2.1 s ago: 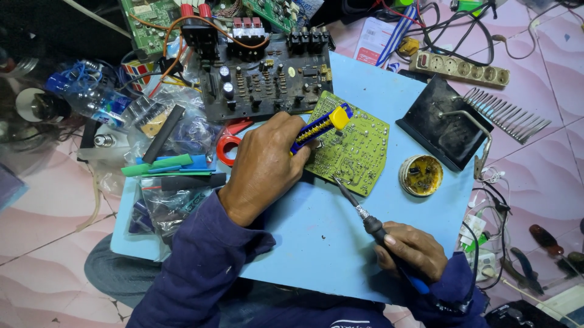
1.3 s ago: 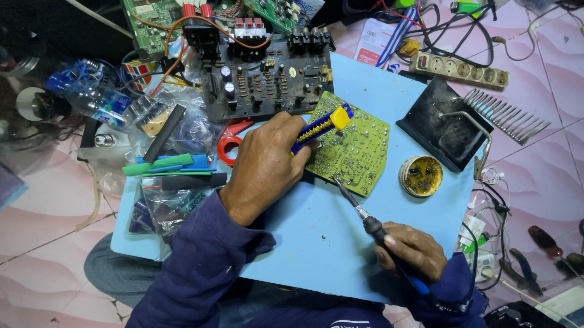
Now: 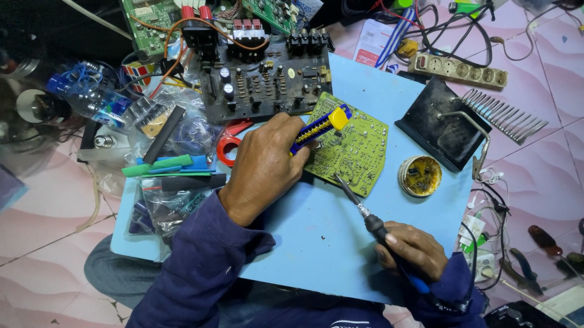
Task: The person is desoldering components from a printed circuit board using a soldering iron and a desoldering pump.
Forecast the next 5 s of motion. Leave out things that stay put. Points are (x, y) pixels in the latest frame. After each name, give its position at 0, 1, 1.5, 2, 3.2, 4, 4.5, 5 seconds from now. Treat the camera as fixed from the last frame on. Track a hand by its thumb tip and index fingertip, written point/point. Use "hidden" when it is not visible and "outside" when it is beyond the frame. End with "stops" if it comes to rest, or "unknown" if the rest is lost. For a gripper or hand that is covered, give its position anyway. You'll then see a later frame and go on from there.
blue and yellow desoldering pump: (307, 133) (306, 133) (306, 132) (290, 116) (277, 115) (284, 121) (295, 144) (247, 130)
left hand: (303, 149)/(305, 128) (301, 150)/(302, 130) (302, 148)/(300, 132) (287, 130)/(284, 112) (304, 120)/(296, 104) (313, 128)/(307, 121) (327, 155)/(323, 142) (178, 140)/(267, 135)
right hand: (376, 253)/(388, 237) (374, 252)/(384, 238) (372, 251)/(382, 237) (369, 246)/(378, 238) stops

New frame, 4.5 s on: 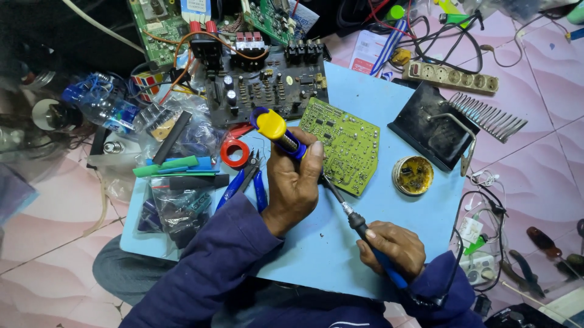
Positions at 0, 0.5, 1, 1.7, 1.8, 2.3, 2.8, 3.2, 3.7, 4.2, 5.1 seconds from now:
blue and yellow desoldering pump: (287, 141) (240, 125) (237, 119) (277, 124) (278, 125) (277, 125) (241, 122) (258, 117) (274, 121) (275, 122) (243, 126)
left hand: (316, 151)/(312, 140) (178, 133)/(259, 131) (245, 123)/(261, 109) (303, 132)/(299, 122) (304, 133)/(301, 124) (300, 132)/(300, 122) (246, 125)/(264, 132) (279, 124)/(277, 106) (297, 127)/(294, 117) (299, 129)/(297, 120) (251, 131)/(261, 125)

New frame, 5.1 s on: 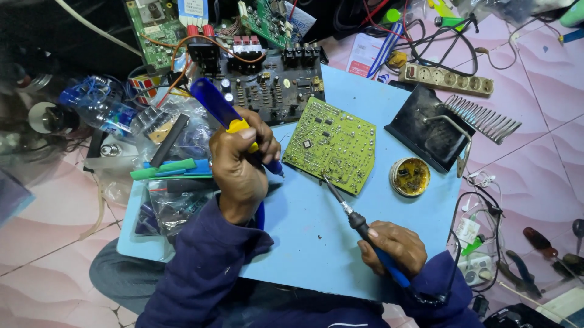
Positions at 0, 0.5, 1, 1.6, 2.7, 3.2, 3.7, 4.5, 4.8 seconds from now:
blue-handled soldering iron: (368, 234) (367, 234) (366, 234) (365, 235) (430, 224) (441, 145) (430, 155) (430, 157) (425, 162)
blue and yellow desoldering pump: (239, 128) (261, 120) (272, 124) (273, 125) (298, 131) (296, 124) (294, 122) (291, 124) (288, 120)
left hand: (246, 133)/(257, 128) (285, 126)/(282, 115) (296, 132)/(294, 120) (297, 133)/(296, 122) (312, 154)/(297, 109) (310, 145)/(298, 111) (311, 143)/(298, 112) (309, 144)/(295, 110) (303, 138)/(291, 115)
right hand: (360, 242)/(371, 231) (359, 241)/(371, 231) (357, 242)/(368, 232) (357, 241)/(367, 233) (425, 228)/(429, 211) (445, 134)/(431, 141) (430, 145)/(418, 152) (429, 147)/(421, 153) (420, 151)/(416, 156)

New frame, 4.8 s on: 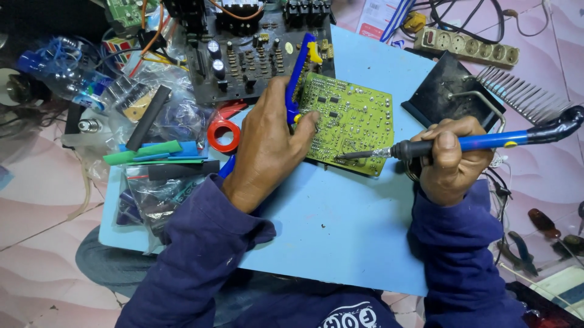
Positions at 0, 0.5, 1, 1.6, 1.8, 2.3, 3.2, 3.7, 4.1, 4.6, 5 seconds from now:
blue-handled soldering iron: (449, 146) (448, 146) (437, 140) stops
blue and yellow desoldering pump: (294, 93) (222, 121) (250, 156) (222, 165) (191, 178) (243, 166) (272, 187) (233, 175) (209, 183) (251, 164) (257, 176)
left hand: (310, 114)/(298, 86) (248, 115)/(231, 96) (274, 144)/(265, 139) (156, 200)/(238, 154) (140, 187)/(221, 178) (271, 152)/(256, 138) (299, 166)/(284, 171) (231, 165)/(245, 157) (213, 176)/(228, 175) (267, 148)/(254, 146) (265, 156)/(257, 159)
right hand: (444, 133)/(438, 138) (443, 136)/(436, 139) (434, 127)/(418, 135) (434, 127)/(417, 136) (430, 132)/(420, 136) (432, 127)/(416, 135) (430, 126)/(413, 134) stops

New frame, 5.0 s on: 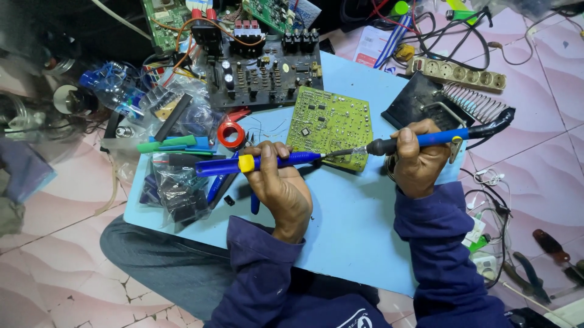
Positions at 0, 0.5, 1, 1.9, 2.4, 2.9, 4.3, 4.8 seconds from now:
blue-handled soldering iron: (415, 141) (414, 141) (442, 144) (443, 145) (439, 145) (437, 144) (440, 142) (449, 140)
blue and yellow desoldering pump: (258, 163) (261, 166) (233, 133) (221, 63) (227, 67) (222, 73) (303, 97) (303, 95)
yellow-green printed circuit board: (330, 128) (330, 128) (330, 128) (330, 128) (330, 128) (330, 128) (337, 125) (342, 122)
left hand: (266, 147)/(259, 150) (269, 150)/(260, 154) (188, 154)/(252, 137) (234, 58)/(241, 48) (221, 71)/(242, 79) (239, 80)/(249, 63) (321, 118)/(296, 94) (322, 111)/(305, 88)
right hand: (408, 129)/(396, 138) (405, 128)/(395, 137) (450, 136)/(441, 138) (448, 135)/(440, 139) (445, 135)/(438, 139) (438, 133)/(432, 139) (443, 130)/(438, 136) (463, 128)/(450, 135)

